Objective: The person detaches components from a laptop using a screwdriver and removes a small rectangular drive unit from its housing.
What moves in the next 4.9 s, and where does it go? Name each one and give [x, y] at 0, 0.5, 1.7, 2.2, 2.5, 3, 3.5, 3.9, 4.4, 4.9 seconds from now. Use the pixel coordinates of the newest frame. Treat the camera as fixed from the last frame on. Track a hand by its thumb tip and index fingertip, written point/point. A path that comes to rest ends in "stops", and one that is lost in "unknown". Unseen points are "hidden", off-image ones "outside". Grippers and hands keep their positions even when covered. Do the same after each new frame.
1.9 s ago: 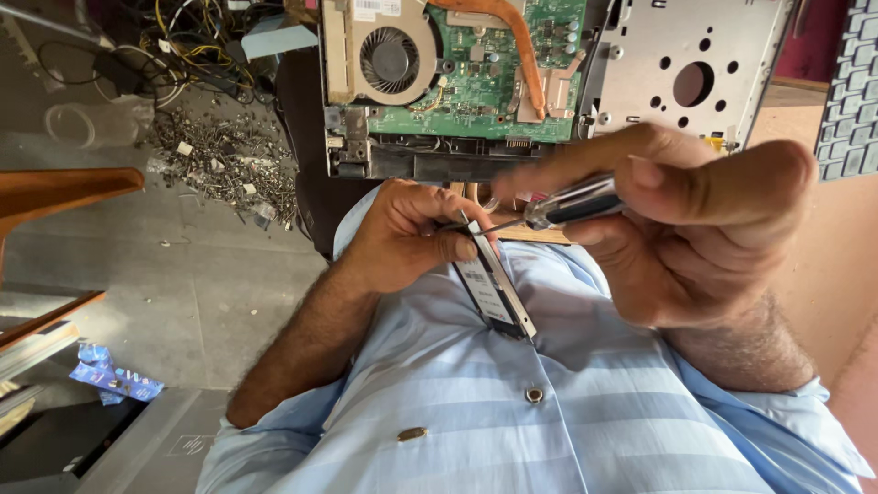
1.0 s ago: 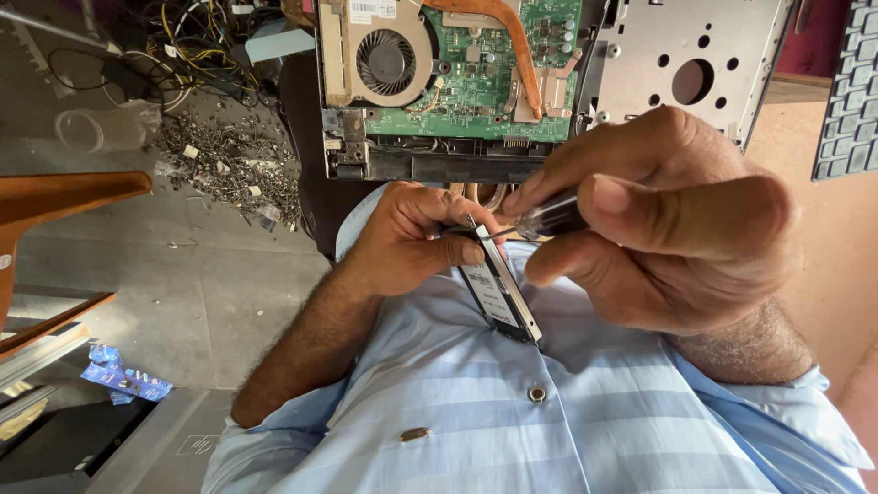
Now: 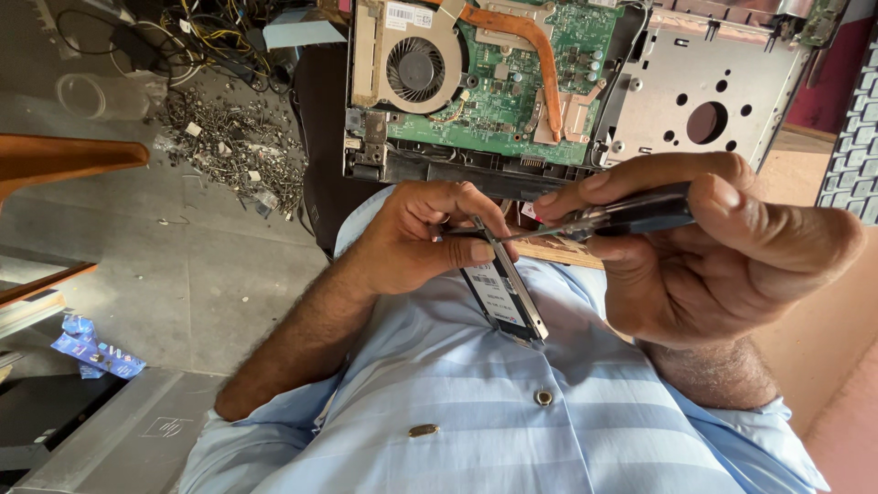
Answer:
screwdriver with black and clear handle: [604, 220] [613, 219] [616, 217] [572, 275] [535, 270] [582, 256] [584, 275] [561, 270] [553, 257] [573, 290]
small rectangular drive with metal bracket: [503, 288] [503, 288] [500, 285] [502, 285] [498, 290] [499, 296] [500, 275] [489, 267] [473, 240] [500, 244]
left hand: [488, 253]/[499, 235] [489, 253]/[499, 233] [486, 251]/[496, 231] [487, 252]/[498, 229] [485, 256]/[498, 227] [476, 283]/[482, 253] [474, 270]/[468, 248] [460, 260]/[460, 237] [460, 238]/[456, 224] [490, 238]/[495, 224]
right hand: [609, 204]/[707, 156] [616, 206]/[734, 164] [623, 219]/[737, 152] [551, 246]/[537, 234] [546, 253]/[493, 229] [531, 226]/[531, 237] [541, 244]/[534, 249] [525, 238]/[514, 238] [525, 221]/[515, 225] [527, 249]/[531, 252]

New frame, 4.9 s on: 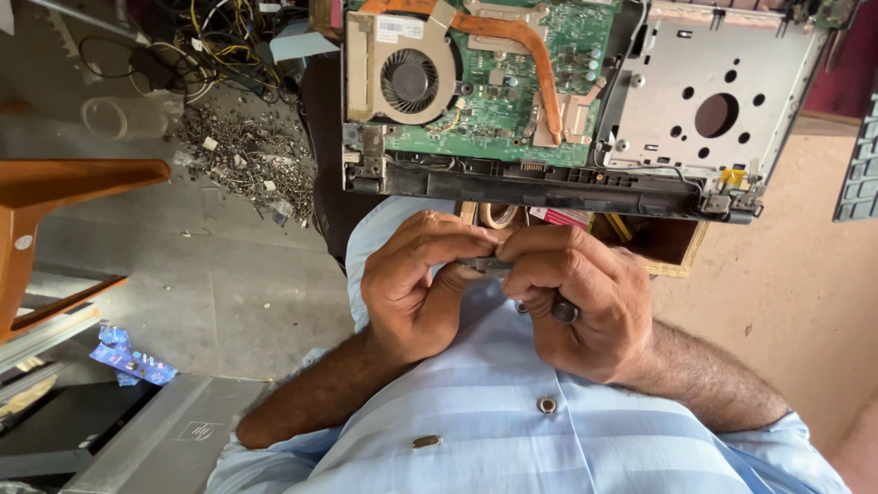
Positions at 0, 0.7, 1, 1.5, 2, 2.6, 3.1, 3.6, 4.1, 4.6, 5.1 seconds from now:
screwdriver with black and clear handle: [564, 312] [565, 297] [593, 262] [583, 252] [584, 238] [584, 232] [574, 237] [575, 235] [710, 247] [669, 285] [643, 275]
small rectangular drive with metal bracket: [488, 265] [490, 268] [498, 280] [495, 279] [491, 259] [496, 262] [493, 262] [492, 260] [520, 269] [515, 274] [514, 272]
left hand: [479, 258]/[482, 246] [479, 261]/[487, 251] [495, 282]/[490, 269] [484, 272]/[480, 271] [484, 257]/[479, 249] [488, 262]/[483, 248] [488, 256]/[481, 243] [483, 260]/[479, 241] [483, 257]/[478, 240] [477, 261]/[473, 243] [476, 262]/[475, 244]
right hand: [517, 268]/[519, 274] [510, 260]/[514, 259] [522, 278]/[524, 263] [516, 277]/[517, 263] [511, 260]/[518, 247] [512, 254]/[517, 241] [505, 258]/[510, 244] [505, 255]/[512, 247] [665, 240]/[695, 170] [752, 248]/[619, 253] [756, 243]/[594, 261]

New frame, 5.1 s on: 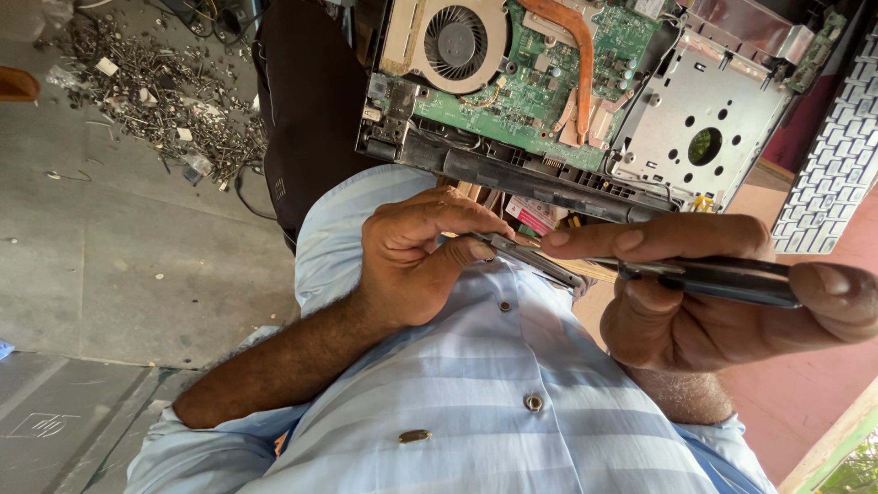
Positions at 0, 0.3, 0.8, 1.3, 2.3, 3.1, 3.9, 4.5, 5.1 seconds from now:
screwdriver with black and clear handle: [672, 273] [650, 276] [650, 278] [643, 279] outside [729, 33] [804, 87] [818, 29] outside
small rectangular drive with metal bracket: [528, 261] [528, 261] [527, 262] [534, 272] [454, 316] [458, 301] [440, 276] [429, 253] [434, 259]
opened laptop with exposed motherboard: [594, 82] [594, 82] [594, 82] [594, 82] [594, 82] [578, 99] [575, 100] [562, 95] [562, 95]
left hand: [489, 246]/[495, 227] [490, 244]/[495, 227] [496, 246]/[497, 229] [499, 255]/[507, 239] [427, 283]/[440, 270] [428, 276]/[434, 262] [410, 261]/[416, 240] [397, 240]/[399, 219] [401, 249]/[405, 231]
right hand: [792, 251]/[617, 258] [660, 257]/[635, 201] [696, 309]/[685, 259] [669, 275]/[661, 228] outside [720, 33]/outside [793, 80]/[824, 36] [798, 17]/[801, 11] outside

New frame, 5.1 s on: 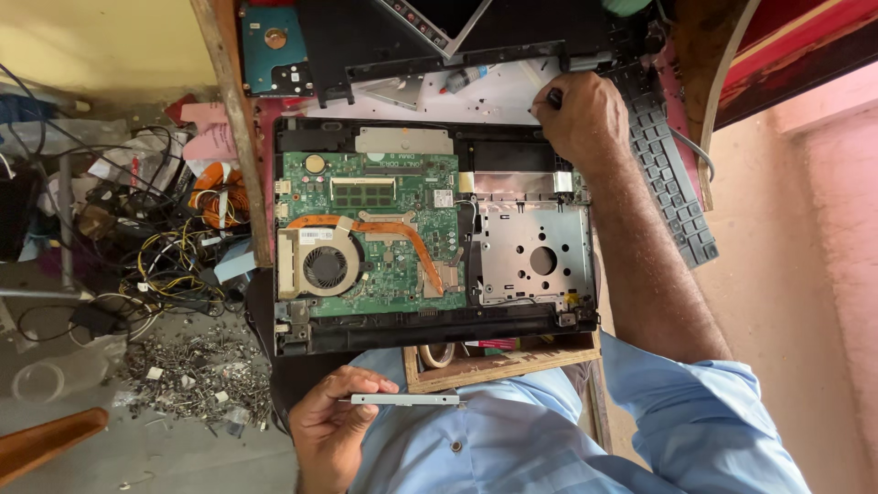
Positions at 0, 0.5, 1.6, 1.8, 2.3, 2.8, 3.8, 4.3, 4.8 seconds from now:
screwdriver with black and clear handle: [554, 99] [559, 97] [521, 309] [511, 364] [455, 397] [469, 368] [443, 361] [454, 356] [455, 357]
small rectangular drive with metal bracket: [405, 399] [402, 396] [430, 394] [438, 406] [432, 419] [440, 421] [435, 425] [440, 422] [441, 416]
left hand: [375, 405]/[373, 389] [373, 404]/[371, 384] [400, 389]/[409, 375] [412, 396]/[417, 383] [415, 401]/[415, 392] [418, 408]/[418, 398] [418, 410]/[415, 405] [422, 411]/[407, 397] [418, 403]/[412, 389]

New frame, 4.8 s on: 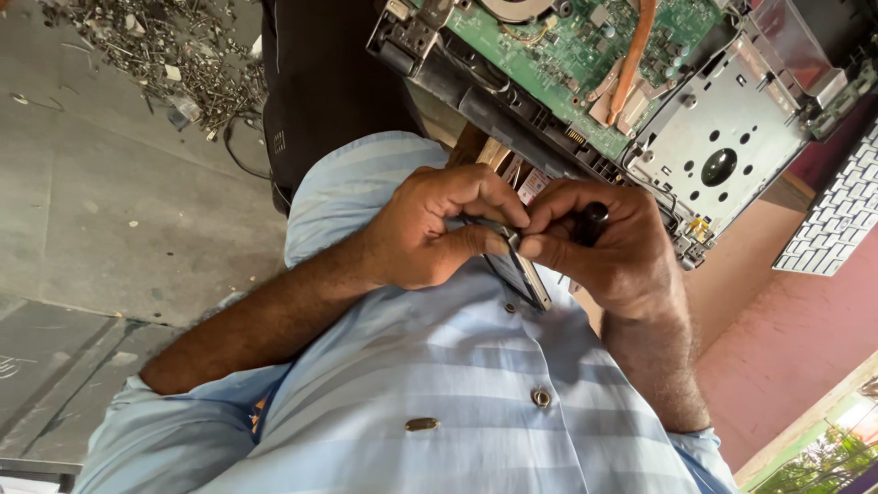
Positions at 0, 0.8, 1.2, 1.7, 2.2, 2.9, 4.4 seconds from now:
screwdriver with black and clear handle: [590, 224] [707, 333] [666, 303] [633, 296] [619, 277] [612, 282] [618, 253]
right hand: [521, 250]/[532, 234] [665, 290]/[729, 285] [644, 288]/[679, 287] [648, 294]/[665, 296] [649, 288]/[646, 218] [634, 314]/[649, 209] [633, 270]/[616, 198]

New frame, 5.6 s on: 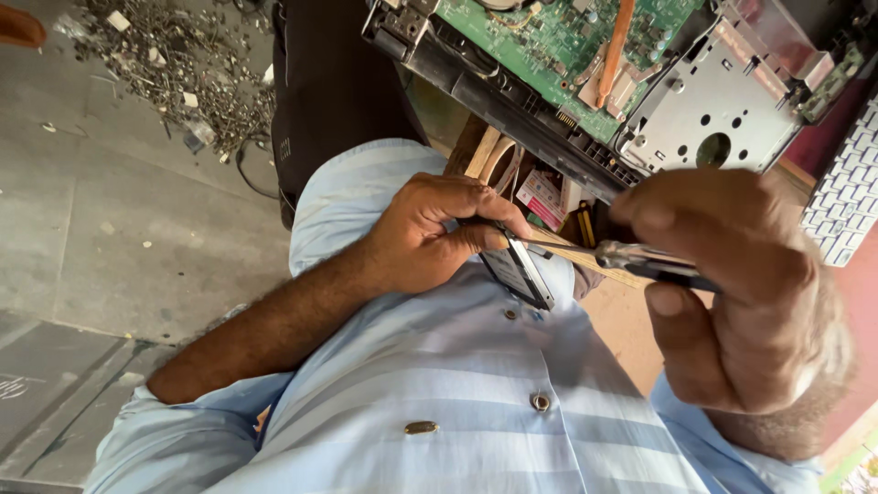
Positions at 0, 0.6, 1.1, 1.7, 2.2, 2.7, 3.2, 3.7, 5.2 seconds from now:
screwdriver with black and clear handle: [631, 259] [665, 270] [646, 245] [643, 209] [642, 224] [604, 231] [619, 212] [617, 223] hidden
small rectangular drive with metal bracket: [519, 272] [510, 292] [501, 296] [502, 296] [501, 295] [490, 290] [489, 290] [496, 282] [458, 298]
left hand: [504, 240]/[519, 228] [498, 251]/[517, 243] [499, 251]/[513, 246] [495, 255]/[511, 250] [495, 253]/[512, 247] [489, 253]/[504, 247] [485, 254]/[500, 245] [483, 243]/[500, 234] [435, 260]/[446, 249]
right hand: [654, 267]/[661, 216] [669, 280]/[746, 247] [664, 258]/[711, 258] [661, 212]/[711, 190] [672, 239]/[718, 226] [640, 236]/[689, 241] [634, 215]/[697, 210] [640, 230]/[726, 221] [603, 248]/[599, 213]

